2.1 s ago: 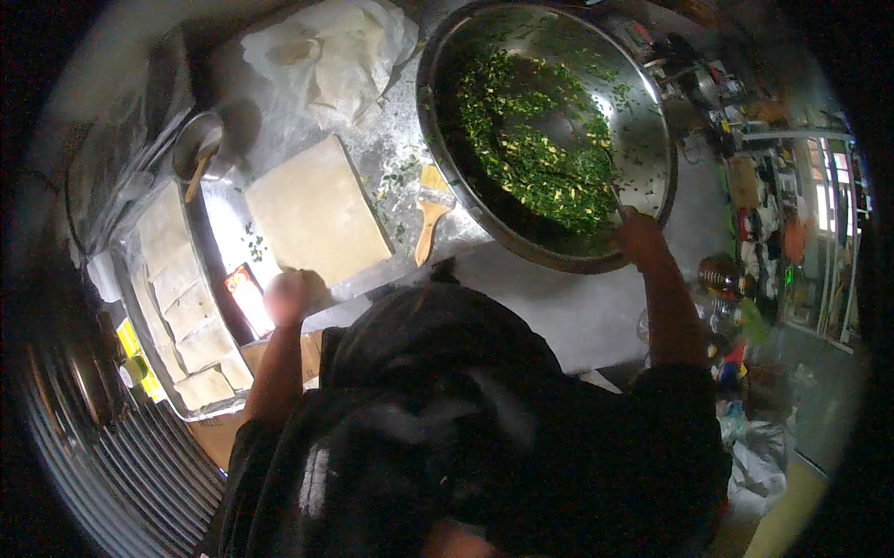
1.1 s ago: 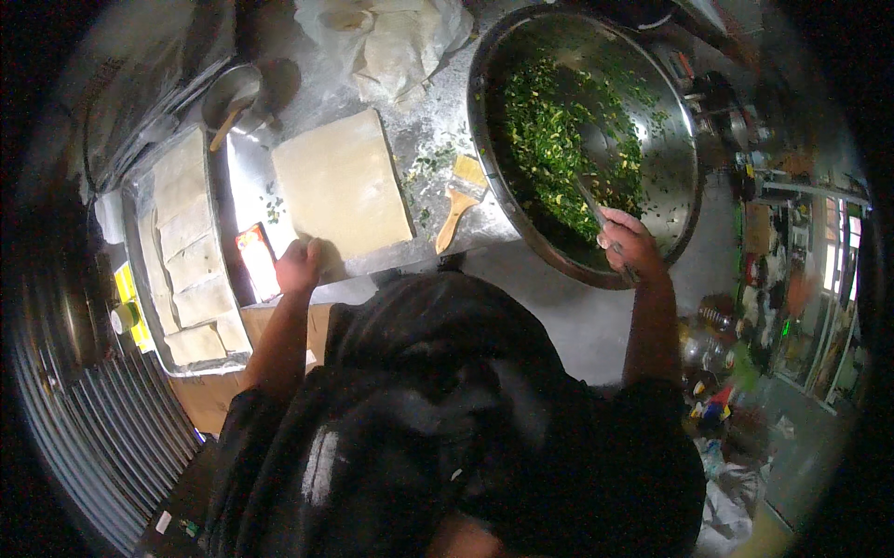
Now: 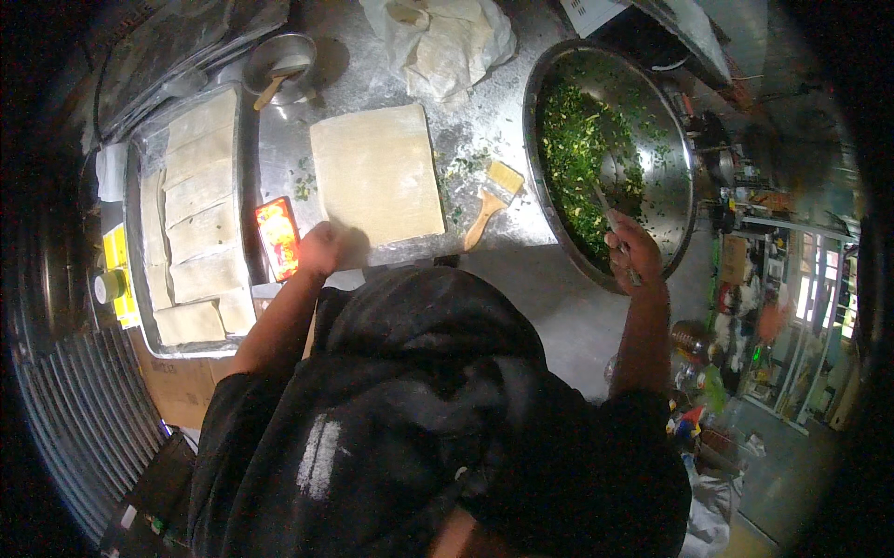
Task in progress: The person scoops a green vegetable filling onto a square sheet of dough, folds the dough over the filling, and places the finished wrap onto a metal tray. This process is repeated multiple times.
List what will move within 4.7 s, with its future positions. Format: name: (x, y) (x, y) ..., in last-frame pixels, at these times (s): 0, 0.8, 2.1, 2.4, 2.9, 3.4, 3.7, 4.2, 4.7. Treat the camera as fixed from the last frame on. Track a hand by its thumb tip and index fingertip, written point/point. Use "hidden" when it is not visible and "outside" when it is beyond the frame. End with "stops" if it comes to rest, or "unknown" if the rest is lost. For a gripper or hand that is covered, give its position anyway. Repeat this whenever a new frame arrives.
metal ladle: (602, 198) (417, 196) (411, 183) (417, 170) (439, 174) (444, 174) (421, 164) (406, 206) (426, 150)
scoop of green vegetable filling: (584, 156) (381, 160) (376, 159) (384, 163) (394, 169) (385, 170) (387, 171) stops
left hand: (347, 230)/(335, 236) (389, 189)/(338, 149) (377, 184)/(334, 151) (378, 185)/(336, 152) (379, 193)/(354, 155) (369, 192)/(333, 163) (367, 195)/(335, 170) (365, 189)/(332, 161) (369, 204)/(335, 173)
right hand: (618, 226)/(613, 215) (449, 230)/(443, 209) (443, 220)/(435, 195) (458, 217)/(446, 186) (482, 231)/(469, 200) (479, 231)/(471, 203) (453, 223)/(448, 185) (445, 236)/(432, 217) (465, 203)/(453, 169)

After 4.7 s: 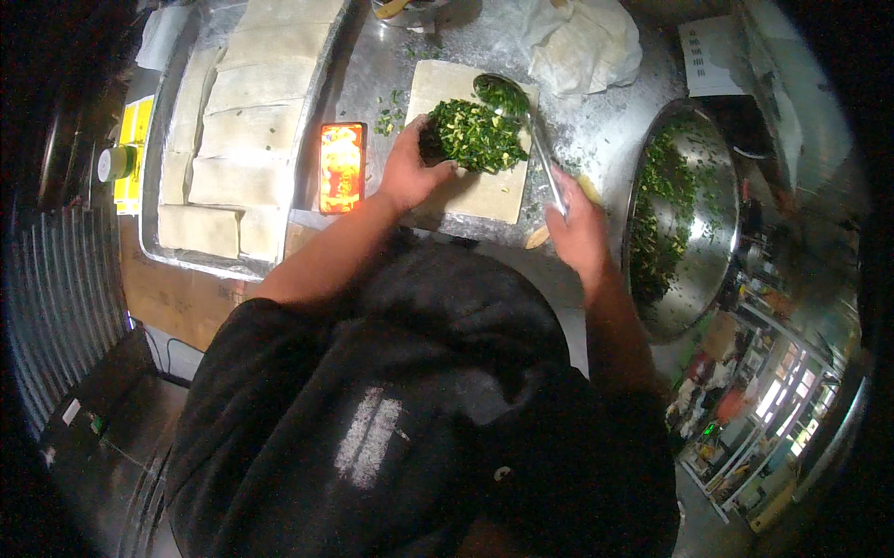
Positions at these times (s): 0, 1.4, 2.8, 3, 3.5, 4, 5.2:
metal ladle: (536, 139) (525, 153) (650, 271) stops
square dough sheet: (468, 141) (468, 141) (468, 141) (468, 141) (470, 140) (472, 130) (473, 121)
left hand: (450, 166)/(424, 119) (441, 207)/(447, 179) (436, 208)/(441, 199) (433, 204)/(431, 197) (440, 201)/(431, 190) (437, 197)/(432, 183) (465, 167)/(468, 109)
right hand: (552, 207)/(554, 170) (545, 229)/(549, 195) (588, 250)/(591, 232) (495, 233)/(498, 217) (492, 219)/(495, 213) (504, 187)/(508, 183) (471, 161)/(484, 110)

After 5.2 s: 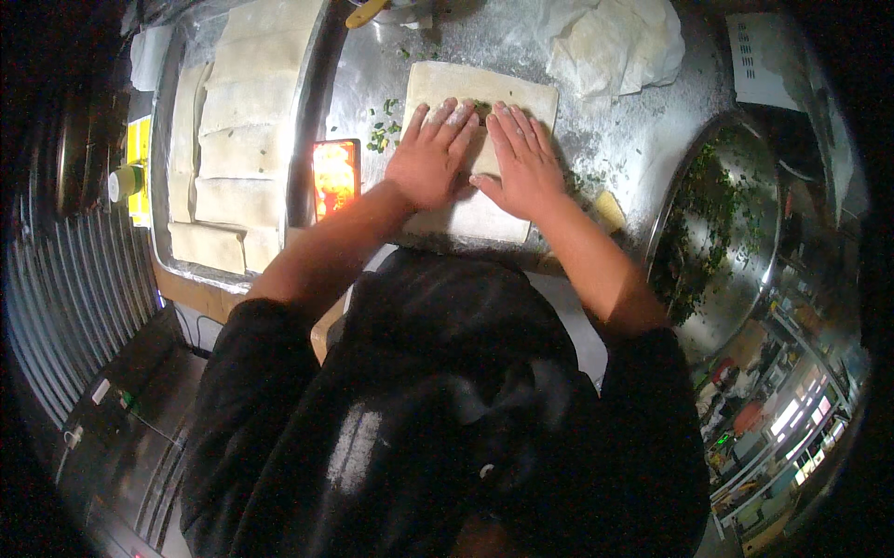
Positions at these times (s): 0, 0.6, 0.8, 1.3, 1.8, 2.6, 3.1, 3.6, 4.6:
square dough sheet: (478, 133) (484, 128) (482, 131) (478, 150) (476, 153) (481, 152) (480, 208) (388, 254) (196, 210)
left hand: (472, 180)/(475, 116) (453, 94)/(454, 67) (445, 79)/(449, 68) (436, 184)/(438, 172) (446, 208)/(470, 174) (433, 153)/(431, 125) (420, 206)/(421, 158) (346, 241)/(352, 228) (184, 200)/(175, 192)
right hand: (479, 173)/(494, 116) (530, 98)/(533, 83) (529, 92)/(532, 84) (522, 186)/(522, 181) (492, 208)/(493, 174) (526, 167)/(545, 157) (559, 210)/(554, 179) (440, 222)/(431, 208) (366, 222)/(373, 200)

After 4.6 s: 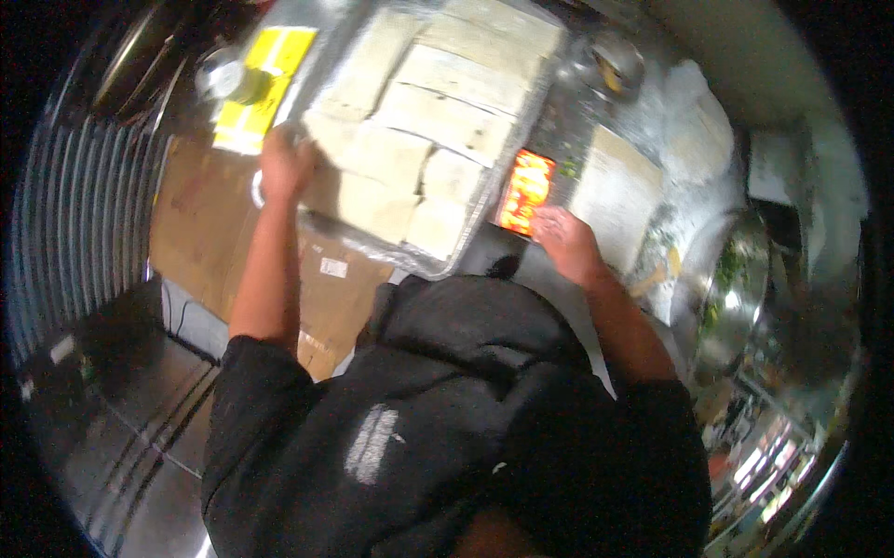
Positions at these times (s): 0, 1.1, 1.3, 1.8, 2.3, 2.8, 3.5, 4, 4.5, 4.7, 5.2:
wooden pastry brush: (657, 276) (657, 276) (662, 271) (648, 248) (592, 236) (645, 240) (619, 195) (603, 190) (675, 205) (667, 207) (642, 256)
left hand: (312, 141)/(297, 128) (560, 241)/(554, 231) (555, 241)/(550, 230) (564, 249)/(563, 237) (558, 252)/(559, 240) (562, 247)/(562, 239) (559, 249)/(565, 236) (560, 250)/(563, 237) (558, 244)/(553, 230) (555, 244)/(553, 228) (571, 249)/(559, 227)
right hand: (536, 230)/(537, 214) (631, 293)/(637, 277) (646, 282)/(660, 268) (648, 254)/(651, 246) (603, 240)/(606, 228) (644, 235)/(643, 228) (618, 197)/(620, 187) (614, 188)/(611, 177) (659, 206)/(658, 197) (660, 208)/(660, 200) (642, 255)/(643, 244)

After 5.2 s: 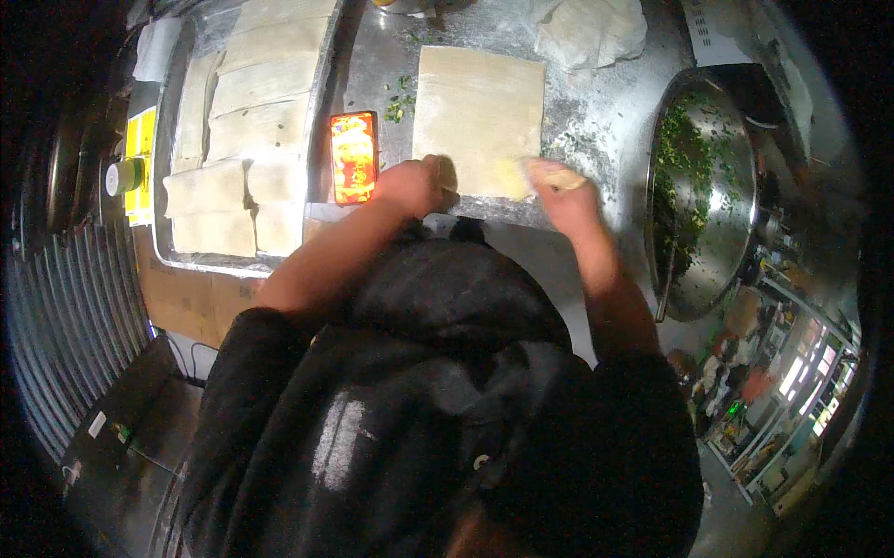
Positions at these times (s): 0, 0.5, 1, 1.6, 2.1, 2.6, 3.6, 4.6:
metal ladle: (672, 257) (672, 257) (672, 257) (672, 257) (672, 257) (672, 257) (681, 229) (699, 186)
wooden pastry brush: (536, 174) (602, 199) (591, 204) stops
square dough sheet: (479, 123) (479, 123) (477, 121) (485, 90) (497, 38) (485, 95) (482, 120) (482, 120)
left hand: (450, 194)/(435, 174) (444, 184)/(441, 163) (443, 159)/(436, 147) (442, 67)/(439, 50) (440, 3)/outside (425, 125)/(434, 114) (464, 192)/(469, 180) (447, 184)/(441, 175)
right hand: (540, 172)/(539, 159) (594, 203)/(600, 183) (527, 201)/(532, 181) (546, 83)/(549, 79) (582, 17)/(580, 11) (559, 143)/(552, 135) (662, 259)/(673, 247) (677, 206)/(685, 186)

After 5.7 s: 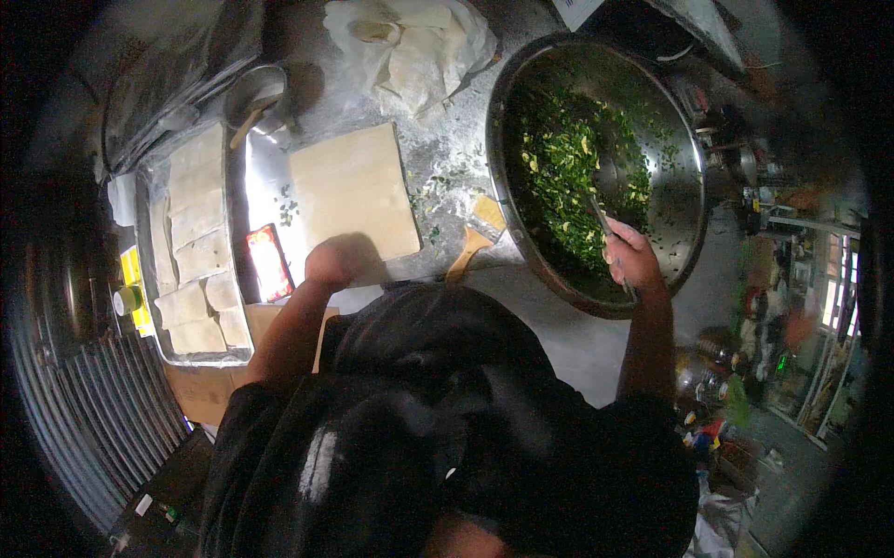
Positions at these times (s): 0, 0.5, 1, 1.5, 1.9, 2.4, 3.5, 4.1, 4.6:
metal ladle: (598, 212) (588, 220) (415, 220) (377, 205) (412, 205) (404, 199) (392, 222) (594, 248) (563, 263)
scoop of green vegetable filling: hidden (569, 166) (396, 170) (360, 191) (381, 197) (377, 197) (362, 203) stops
left hand: (370, 254)/(359, 253) (370, 263)/(363, 256) (358, 236)/(335, 209) (362, 213)/(318, 180) (363, 222)/(336, 184) (352, 233)/(316, 198) (342, 237)/(316, 201) (374, 272)/(377, 249) (371, 270)/(377, 246)
right hand: (610, 239)/(602, 218) (604, 253)/(599, 228) (460, 255)/(455, 231) (430, 249)/(421, 219) (458, 255)/(448, 225) (447, 252)/(440, 219) (437, 262)/(431, 231) (595, 271)/(603, 243) (424, 253)/(419, 242)

